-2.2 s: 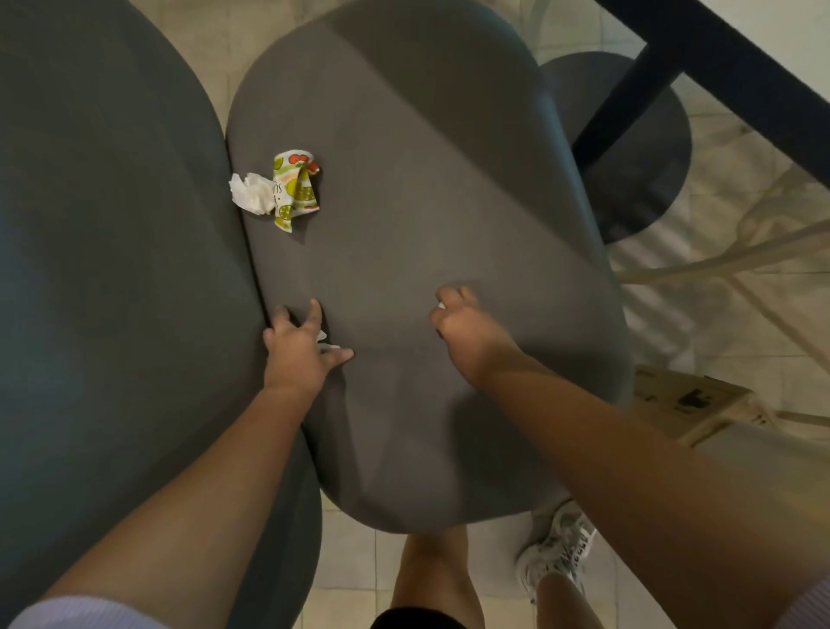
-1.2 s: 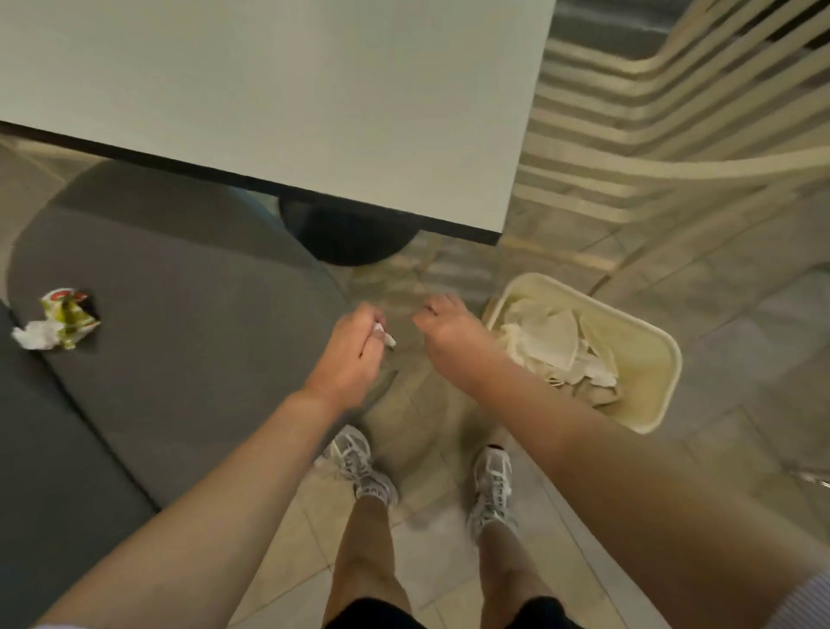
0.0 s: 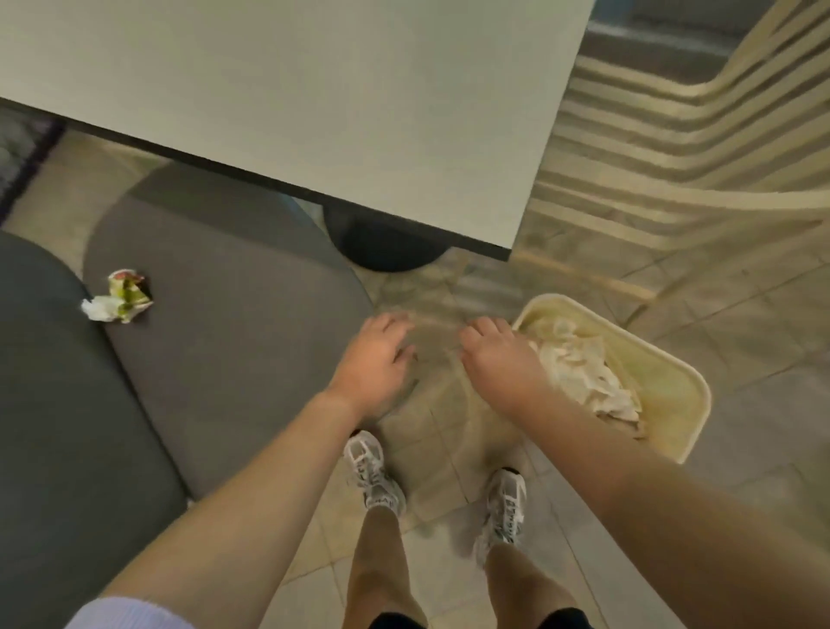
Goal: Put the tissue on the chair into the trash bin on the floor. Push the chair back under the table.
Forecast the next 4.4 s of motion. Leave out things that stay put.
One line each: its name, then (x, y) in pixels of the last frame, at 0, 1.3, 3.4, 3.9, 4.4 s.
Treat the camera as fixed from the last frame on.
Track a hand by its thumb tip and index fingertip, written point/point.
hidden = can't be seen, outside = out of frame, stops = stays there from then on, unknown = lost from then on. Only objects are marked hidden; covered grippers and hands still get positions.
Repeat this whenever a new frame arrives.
crumpled white tissue: (101, 309) (106, 298) (559, 347) (557, 353) (555, 360)
crushed green patterned paper cup: (128, 294) (129, 301) (586, 375) (608, 394) hidden
left hand: (409, 345)/(416, 321) (115, 308)/(114, 291) (562, 361)/(569, 331) (540, 362)/(537, 357) (544, 345)/(565, 333)
right hand: (470, 357)/(469, 348) (156, 301)/(105, 285) (617, 392)/(606, 364) (633, 419)/(633, 390) (594, 371)/(601, 352)

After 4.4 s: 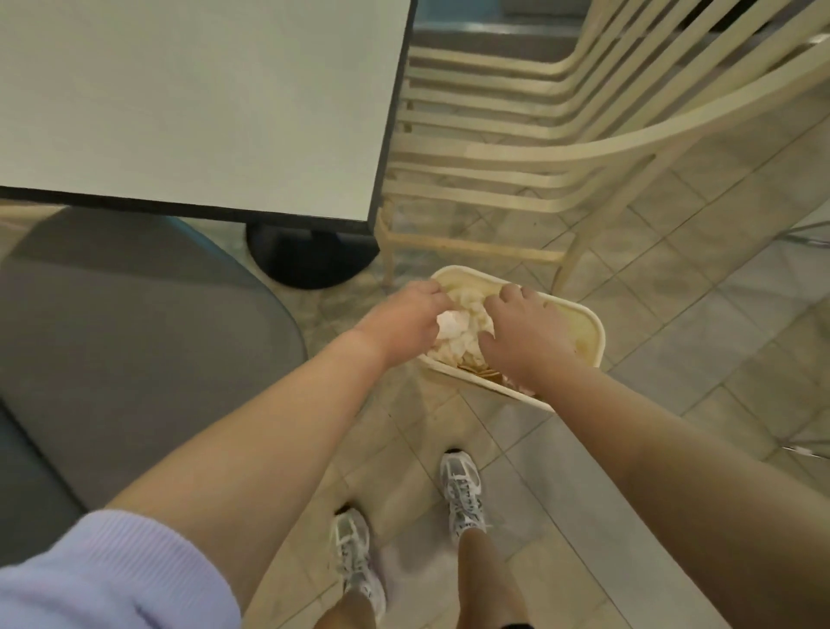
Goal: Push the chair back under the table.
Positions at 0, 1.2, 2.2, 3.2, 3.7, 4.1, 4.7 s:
gray padded chair: (123, 376) (123, 376) outside hidden hidden hidden hidden

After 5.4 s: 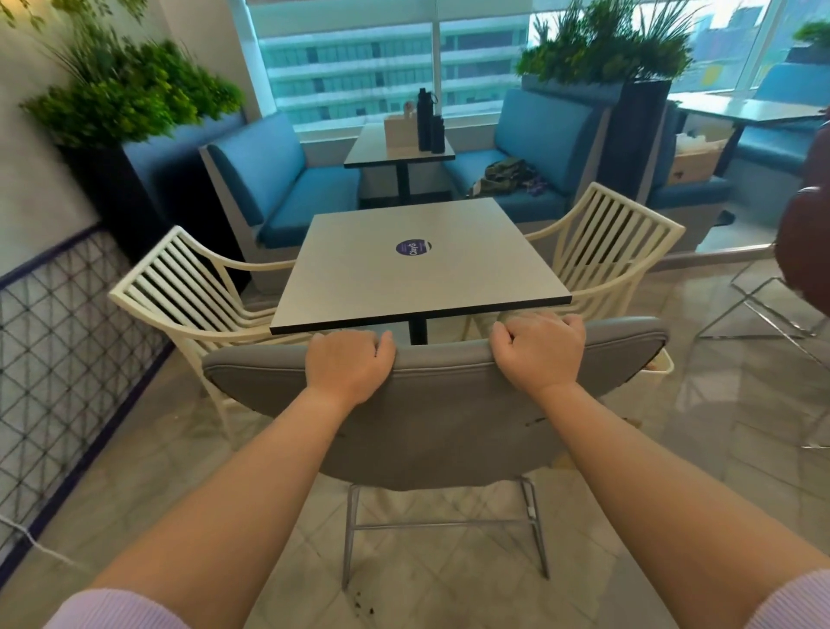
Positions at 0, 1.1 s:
gray padded chair: (438, 412) (443, 363)
left hand: (385, 329)/(368, 367) (393, 281)/(391, 293)
right hand: (506, 322)/(513, 354) (469, 275)/(480, 274)

